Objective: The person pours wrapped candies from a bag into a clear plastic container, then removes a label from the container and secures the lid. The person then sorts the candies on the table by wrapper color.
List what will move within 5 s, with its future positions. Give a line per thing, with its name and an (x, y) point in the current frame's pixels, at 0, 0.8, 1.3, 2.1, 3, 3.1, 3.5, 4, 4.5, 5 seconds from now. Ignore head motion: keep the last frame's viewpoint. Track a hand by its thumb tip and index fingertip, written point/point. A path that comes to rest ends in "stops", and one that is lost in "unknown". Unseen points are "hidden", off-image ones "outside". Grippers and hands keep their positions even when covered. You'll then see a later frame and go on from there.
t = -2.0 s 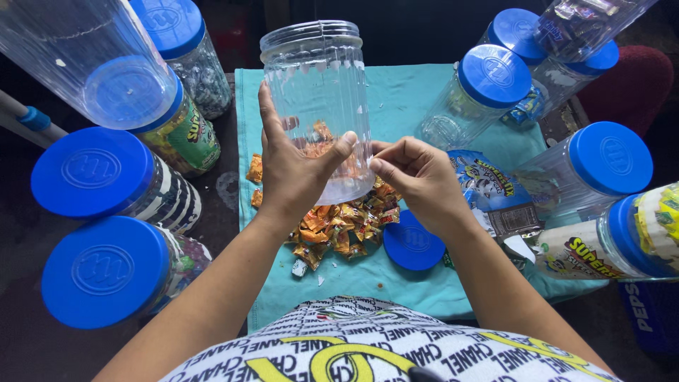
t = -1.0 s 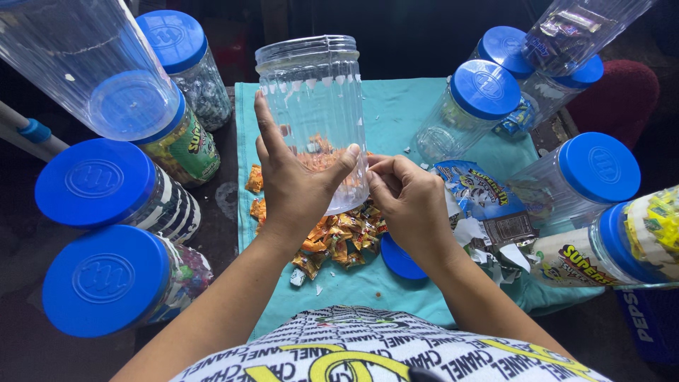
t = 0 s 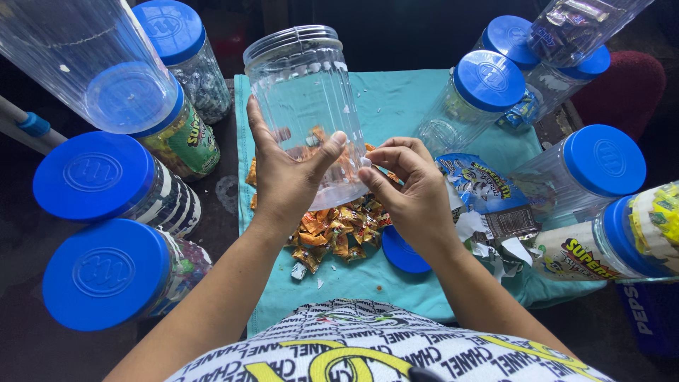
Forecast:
clear ribbed plastic jar without lid: (308, 117) (322, 122) (329, 131) (328, 129) (321, 104) stops
left hand: (346, 141)/(249, 96) (339, 141)/(274, 111) (347, 148)/(282, 109) (338, 145)/(286, 107) (362, 131)/(259, 74) (357, 135)/(259, 82) (337, 126)/(259, 94) (338, 128)/(262, 94) (340, 131)/(273, 96) (337, 130)/(269, 96)
right hand: (366, 173)/(366, 163) (376, 175)/(371, 161) (377, 189)/(374, 174) (402, 172)/(408, 166) (386, 156)/(388, 155) (384, 153)/(387, 153) (393, 143)/(390, 141) (385, 160)/(384, 152) (399, 150)/(396, 152) (391, 155)/(387, 138)

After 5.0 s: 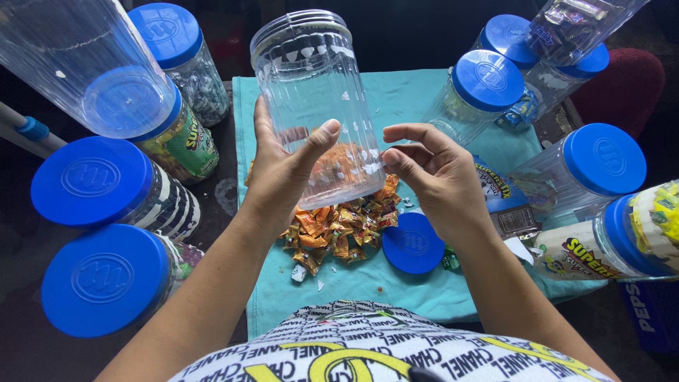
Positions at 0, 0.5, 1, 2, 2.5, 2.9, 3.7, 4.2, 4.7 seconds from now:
clear ribbed plastic jar without lid: (316, 108) (325, 106) (312, 101) (314, 121) (327, 129) (323, 132) (320, 119) (304, 108) (306, 110)
left hand: (333, 132)/(264, 98) (343, 128)/(266, 97) (339, 124)/(252, 94) (305, 115)/(296, 103) (341, 139)/(294, 107) (334, 137)/(286, 115) (341, 138)/(269, 105) (330, 136)/(248, 102) (351, 148)/(241, 88)
right hand: (389, 156)/(385, 139) (394, 144)/(390, 148) (386, 166)/(384, 154) (474, 185)/(476, 176) (383, 181)/(374, 173) (375, 177)/(372, 167) (376, 177)/(379, 168) (380, 170)/(377, 164) (377, 172)/(384, 171)

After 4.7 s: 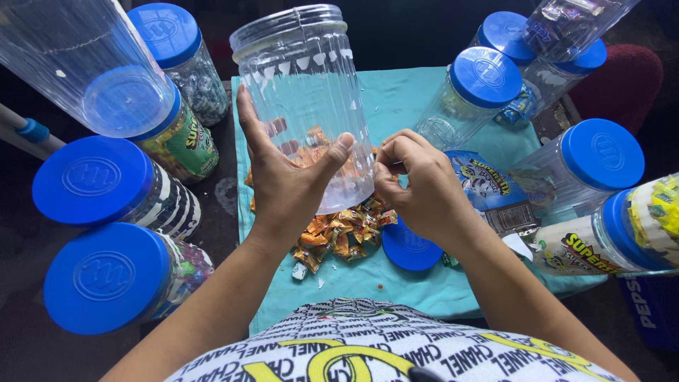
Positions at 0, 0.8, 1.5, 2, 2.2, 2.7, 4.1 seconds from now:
clear ribbed plastic jar without lid: (306, 109) (278, 122) (278, 127) (345, 157) (339, 162) (336, 168) (334, 167)
left hand: (350, 147)/(241, 88) (314, 193)/(230, 112) (292, 161)/(238, 123) (350, 179)/(318, 135) (350, 187)/(308, 132) (350, 188)/(309, 142) (339, 184)/(312, 148)
right hand: (376, 170)/(383, 170) (489, 187)/(495, 181) (490, 179)/(485, 175) (386, 126)/(387, 119) (388, 131)/(389, 128) (388, 133)/(395, 133) (420, 139)/(423, 139)

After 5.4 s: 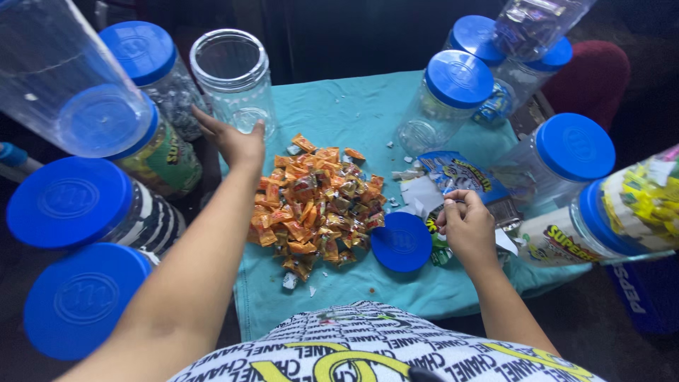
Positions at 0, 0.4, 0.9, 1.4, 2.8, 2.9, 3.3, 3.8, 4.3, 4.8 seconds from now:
clear ribbed plastic jar without lid: (237, 85) (212, 92) stops
empty clear plastic jar with blue lid: (53, 72) (27, 39) (32, 65) (266, 169) (263, 150) (264, 148) (285, 151) (281, 149) (273, 143) (263, 142)
left hand: (262, 124)/(189, 107) (149, 100)/(40, 67) (98, 86)/outside (295, 169)/(208, 159) (310, 177)/(203, 164) (313, 181)/(208, 163) (336, 185)/(227, 152) (335, 192)/(226, 150) (332, 189)/(217, 153) (288, 166)/(207, 137)
right hand: (446, 201)/(445, 200) (402, 173)/(401, 170) (364, 187)/(358, 185) (344, 184)/(342, 169) (349, 178)/(348, 172) (351, 177)/(350, 173) (355, 171)/(348, 173) (348, 177)/(347, 182) (351, 177)/(357, 179) (364, 169)/(354, 161)

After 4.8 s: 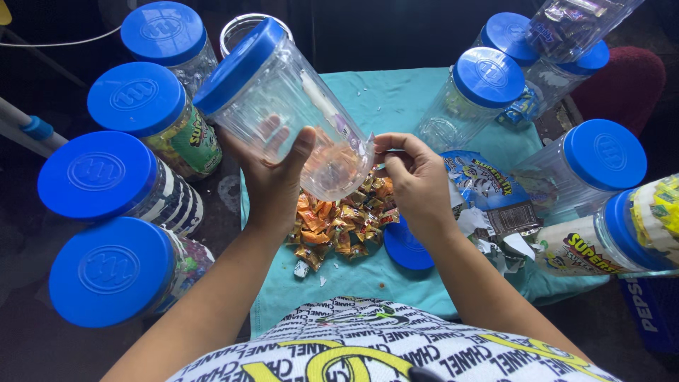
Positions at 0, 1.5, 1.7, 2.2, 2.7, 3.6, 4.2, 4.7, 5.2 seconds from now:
empty clear plastic jar with blue lid: (286, 110) (337, 154) (340, 154) (326, 155) (312, 137) (314, 135) (338, 180) (338, 185) (341, 191)
left hand: (309, 140)/(229, 107) (347, 146)/(294, 110) (339, 148)/(300, 118) (352, 156)/(282, 95) (331, 128)/(272, 95) (310, 110)/(290, 105) (336, 137)/(354, 167) (337, 144)/(349, 177) (340, 149)/(351, 181)
right hand: (385, 152)/(375, 143) (377, 121)/(374, 113) (380, 113)/(381, 99) (374, 134)/(382, 126) (381, 130)/(384, 123) (383, 174)/(380, 149) (383, 218)/(352, 199) (359, 218)/(357, 203) (364, 221)/(349, 210)

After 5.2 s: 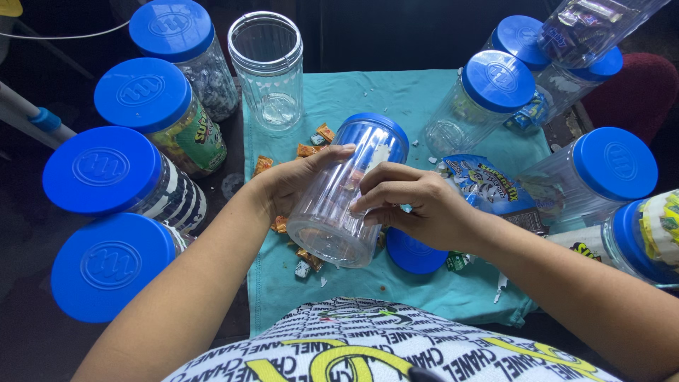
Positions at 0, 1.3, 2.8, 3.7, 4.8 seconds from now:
right hand: (371, 222)/(357, 210) (361, 218)/(356, 208) (381, 197)/(373, 186) (372, 229)/(364, 207) (369, 184)/(366, 173)

